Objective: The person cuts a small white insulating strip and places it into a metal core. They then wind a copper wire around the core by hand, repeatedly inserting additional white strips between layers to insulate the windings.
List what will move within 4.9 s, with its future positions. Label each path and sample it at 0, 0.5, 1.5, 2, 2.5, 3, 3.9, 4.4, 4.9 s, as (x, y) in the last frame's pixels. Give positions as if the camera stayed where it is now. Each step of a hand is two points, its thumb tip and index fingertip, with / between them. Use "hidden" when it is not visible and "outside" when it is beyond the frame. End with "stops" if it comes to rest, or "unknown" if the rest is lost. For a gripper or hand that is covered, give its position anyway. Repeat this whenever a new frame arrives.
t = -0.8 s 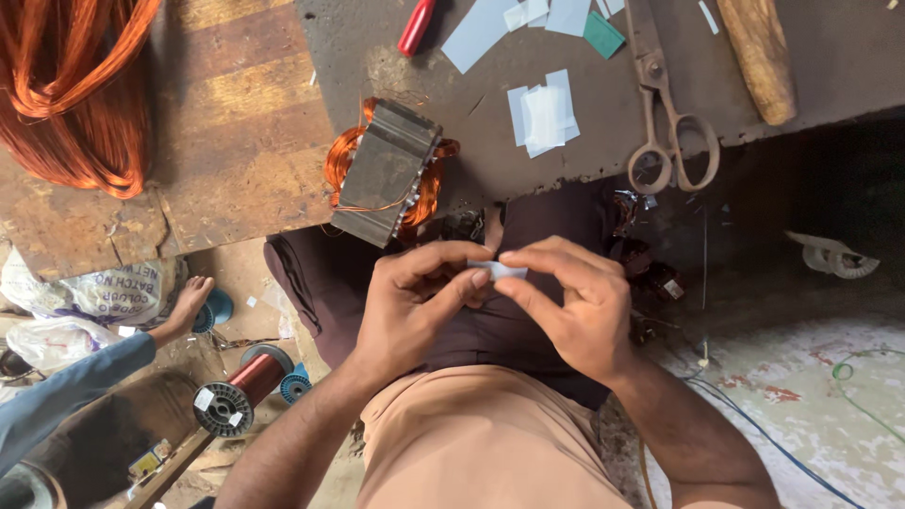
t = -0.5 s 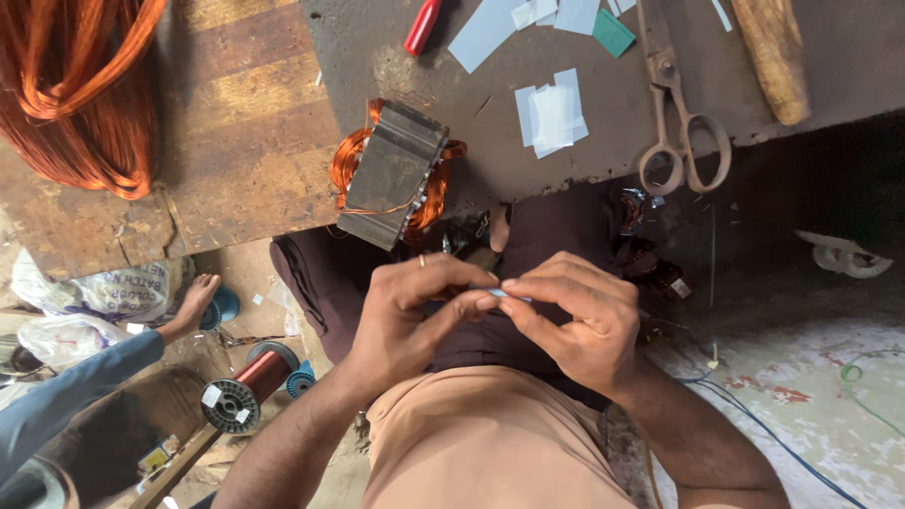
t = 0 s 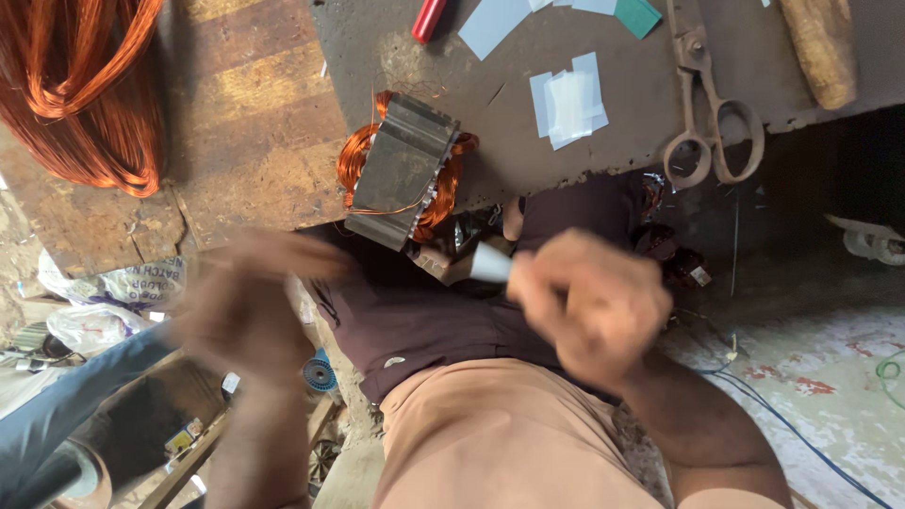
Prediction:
metal stator core with copper windings: (402, 171) (402, 171) (398, 173) (407, 181) (404, 168) (390, 160) (412, 167) (395, 179) (377, 191)
left hand: (310, 263)/(312, 261) (262, 207)/(263, 209) (383, 156)/(388, 127) (388, 157)/(395, 136) (378, 151)/(390, 127) (366, 143)/(372, 114) (360, 104)/(365, 92) (432, 172)/(420, 96) (459, 192)/(433, 126)
right hand: (513, 267)/(518, 257) (462, 204)/(470, 197) (453, 201)/(461, 191) (466, 210)/(460, 208) (463, 210)/(462, 209) (461, 214)/(447, 197) (478, 213)/(472, 195) (443, 222)/(419, 205) (452, 245)/(425, 235)

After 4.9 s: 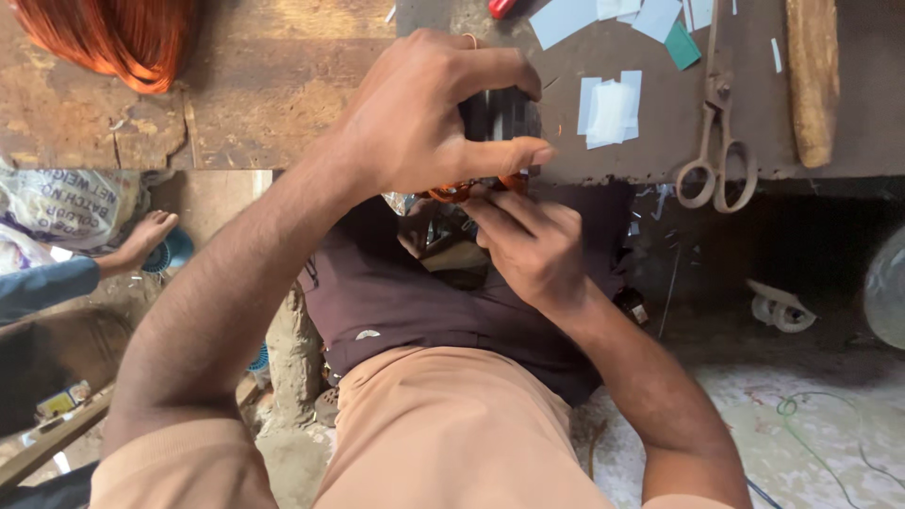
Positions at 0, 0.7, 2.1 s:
metal stator core with copper windings: (484, 124) (440, 98) (469, 101)
left hand: (534, 157)/(517, 95) (462, 151)/(472, 65) (528, 124)/(526, 66)
right hand: (487, 216)/(473, 197) (487, 209)/(486, 198) (472, 191)/(447, 171)

